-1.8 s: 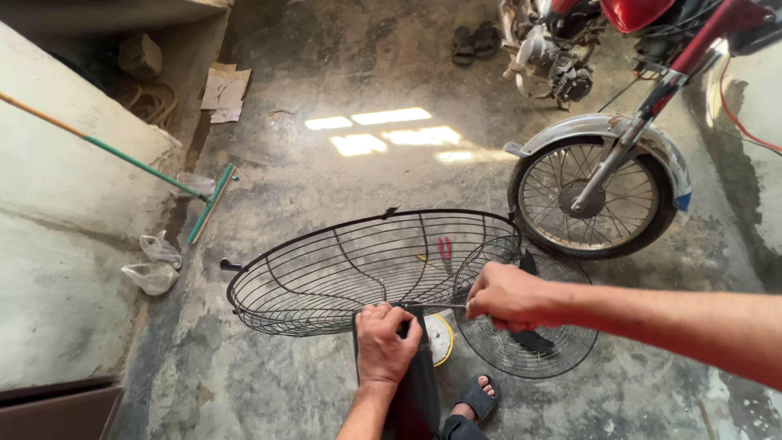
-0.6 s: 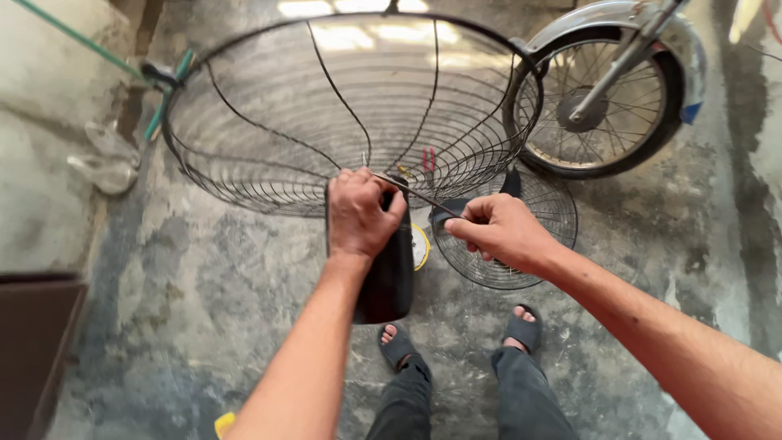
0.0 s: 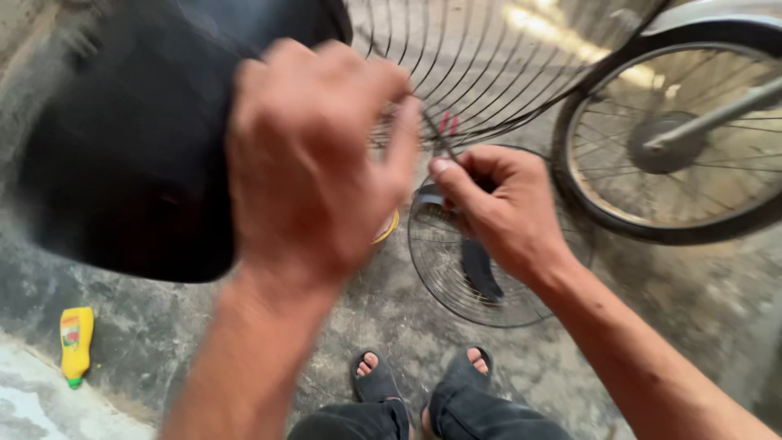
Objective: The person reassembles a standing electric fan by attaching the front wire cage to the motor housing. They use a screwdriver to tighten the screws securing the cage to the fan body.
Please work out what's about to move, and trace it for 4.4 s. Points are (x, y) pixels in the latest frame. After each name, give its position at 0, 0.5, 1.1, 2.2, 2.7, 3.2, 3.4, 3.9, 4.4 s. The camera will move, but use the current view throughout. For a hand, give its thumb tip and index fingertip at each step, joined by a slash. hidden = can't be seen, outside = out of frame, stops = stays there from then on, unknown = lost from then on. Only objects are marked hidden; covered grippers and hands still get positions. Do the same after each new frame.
long screwdriver with black and yellow handle: (440, 143) (412, 169) (388, 175) hidden hidden hidden outside outside outside
left hand: (411, 103)/(393, 101) (379, 203)/(374, 195) (377, 202)/(376, 188) (364, 217)/(361, 209) unknown
right hand: (441, 169)/(449, 202) (410, 191)/(425, 221) (388, 185)/(396, 196) unknown

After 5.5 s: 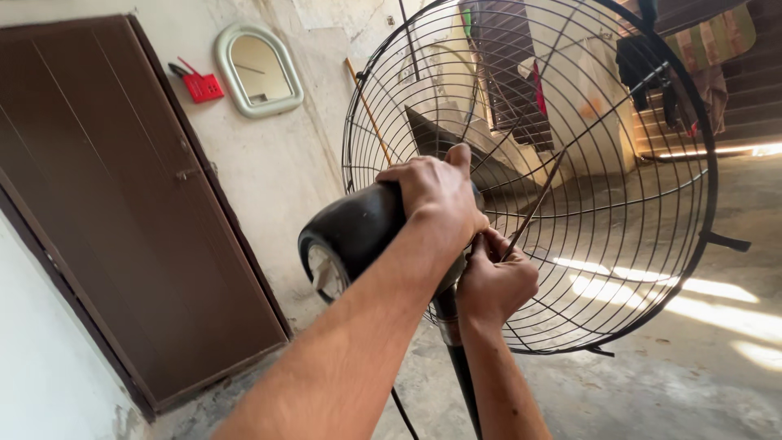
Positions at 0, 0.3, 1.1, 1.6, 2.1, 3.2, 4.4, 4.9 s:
long screwdriver with black and yellow handle: (523, 225) (515, 225) (522, 211) (471, 131) (414, 43) outside (475, 14) outside
black wire fan cage with rim clips: (525, 177) (525, 177) (525, 177) (525, 177) (525, 177) (525, 177) (626, 141) (725, 47)
left hand: (478, 228)/(444, 159) (463, 216)/(432, 167) (393, 188)/(397, 170) (397, 188)/(406, 179) (371, 103)/(393, 135) outside (394, 64)/(420, 34) (470, 19)/outside
right hand: (484, 232)/(487, 227) (474, 238)/(477, 232) (472, 218)/(472, 212) (419, 151)/(425, 158) (400, 78)/(407, 92) outside (453, 37)/(453, 56) outside

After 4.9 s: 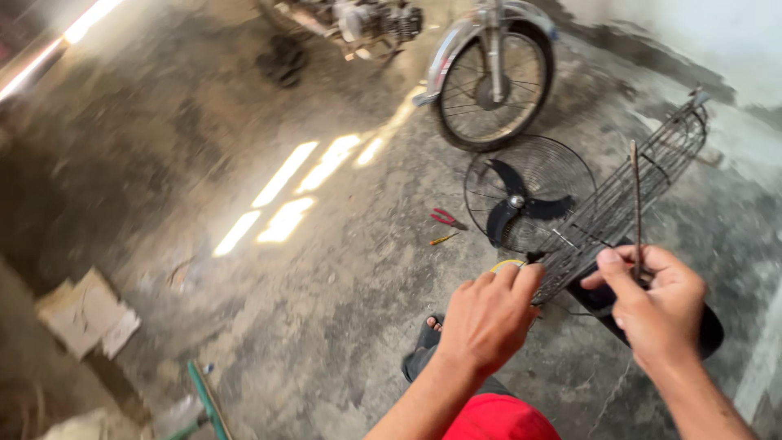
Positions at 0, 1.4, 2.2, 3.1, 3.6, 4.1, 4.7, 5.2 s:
long screwdriver with black and yellow handle: (638, 232) (655, 177) (716, 135) (692, 189) (617, 202) (503, 263) (500, 312) (518, 314)
black wire fan cage with rim clips: (617, 202) (578, 124) (680, 95) (663, 105) (590, 127) (543, 171) (567, 194) (595, 201)
left hand: (535, 311)/(535, 272) (496, 152)/(565, 104) (573, 85)/(673, 57) (610, 79)/(712, 72) (623, 92)/(704, 80) (594, 105)/(599, 104) (550, 187)/(589, 209) (550, 225)/(583, 242)
right hand: (608, 256)/(607, 259) (608, 161)/(605, 173) (673, 112)/(662, 126) (663, 153)/(662, 165) (640, 170)/(640, 179) (526, 236)/(532, 241) (515, 276)/(525, 288) (532, 274)/(545, 288)

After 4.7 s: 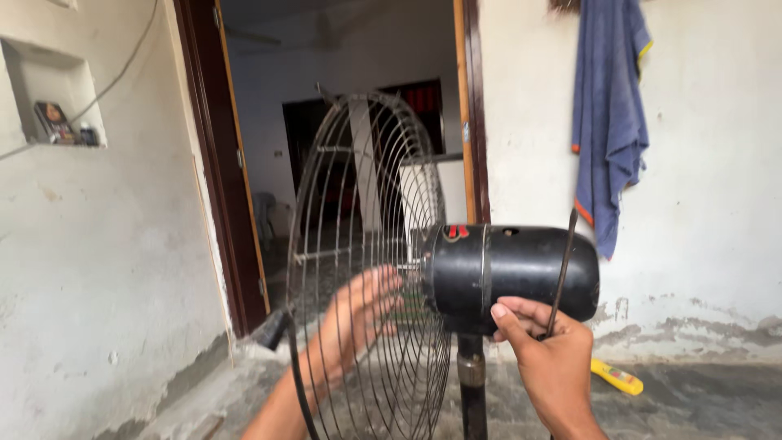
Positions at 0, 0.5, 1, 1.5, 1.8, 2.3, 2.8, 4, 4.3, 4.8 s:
long screwdriver with black and yellow handle: (558, 293) (535, 301) (515, 314) (502, 312) (488, 307) (497, 308) (514, 313) stops
black wire fan cage with rim clips: (370, 269) (374, 248) (381, 254) (379, 250) (377, 249) (384, 249) (427, 254) (396, 247) (397, 251) (422, 265)
left hand: (371, 270)/(382, 257) (414, 283)/(417, 267) (428, 289)/(431, 274) (426, 291)/(427, 268) (424, 286)/(426, 265) (425, 287)/(421, 262) (443, 284)/(434, 272) (431, 304)/(427, 282) (425, 306)/(427, 287) (424, 309)/(424, 282)
right hand: (498, 312)/(501, 306) (474, 320)/(480, 306) (456, 328)/(461, 321) (442, 323)/(447, 317) (435, 318)/(440, 314) (437, 311)/(440, 309) (462, 319)/(451, 312) (444, 309)/(453, 307) (442, 311)/(450, 308) (452, 313)/(449, 306)

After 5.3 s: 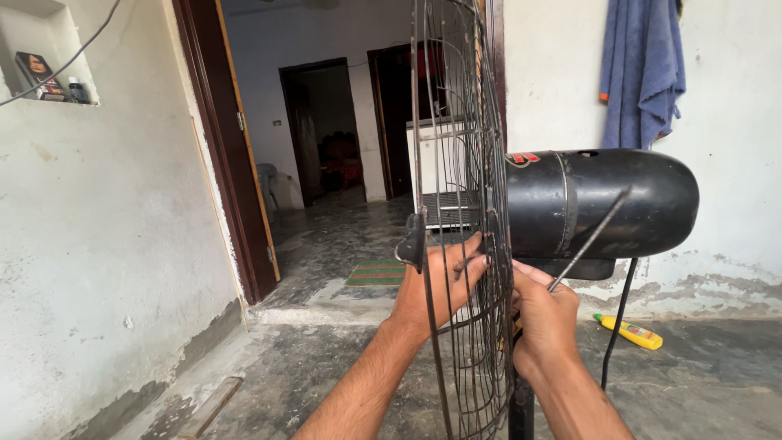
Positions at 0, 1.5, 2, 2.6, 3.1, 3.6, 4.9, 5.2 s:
long screwdriver with black and yellow handle: (572, 263) (497, 330) (510, 322) (512, 324) (574, 329) (559, 263) (562, 261) (559, 254)
black wire fan cage with rim clips: (464, 214) (438, 197) (445, 192) (450, 195) (448, 196) (442, 193) (490, 175) (496, 175)
left hand: (485, 261)/(479, 235) (485, 255)/(489, 234) (482, 260)/(488, 235) (488, 260)/(489, 238) (486, 258)/(488, 237) (480, 258)/(490, 250) (509, 300)/(505, 186) (513, 304)/(503, 183)
right hand: (504, 270)/(500, 261) (511, 361)/(502, 355) (523, 350)/(518, 348) (525, 350)/(520, 348) (529, 332)/(526, 347) (503, 260)/(496, 265) (506, 267)/(502, 270) (505, 266)/(499, 268)

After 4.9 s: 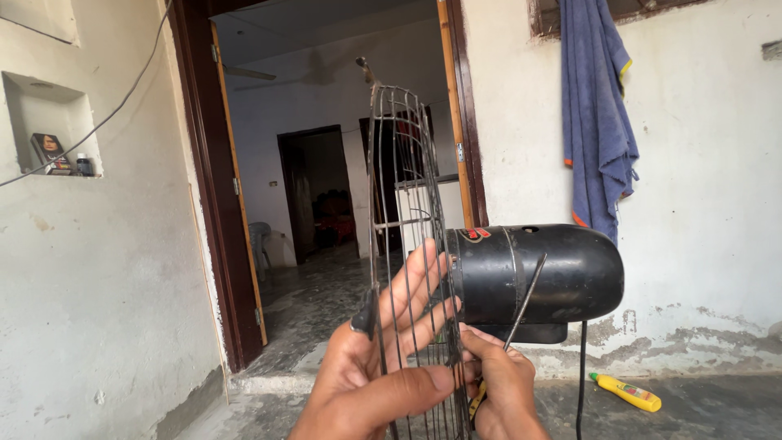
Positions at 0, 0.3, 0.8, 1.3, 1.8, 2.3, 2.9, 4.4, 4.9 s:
long screwdriver with black and yellow handle: (516, 325) (512, 318) (513, 325) (511, 324) (513, 325) (509, 326) (516, 329) (542, 352) outside
black wire fan cage with rim clips: (415, 263) (419, 264) (418, 264) (411, 263) (412, 267) (410, 267) (402, 269) (398, 271) (415, 385)
left hand: (429, 377)/(432, 269) (431, 382)/(430, 267) (431, 387)/(431, 264) (421, 391)/(423, 264) (420, 392)/(425, 266) (418, 391)/(423, 266) (411, 392)/(420, 267) (410, 385)/(418, 254) (420, 401)/(421, 291)
right hand: (465, 332)/(462, 335) (464, 331)/(459, 333) (463, 334)/(455, 338) (463, 327)/(456, 338) (463, 331)/(455, 334) (464, 329)/(455, 336) (462, 331)/(460, 341) (487, 365)/(484, 370) outside

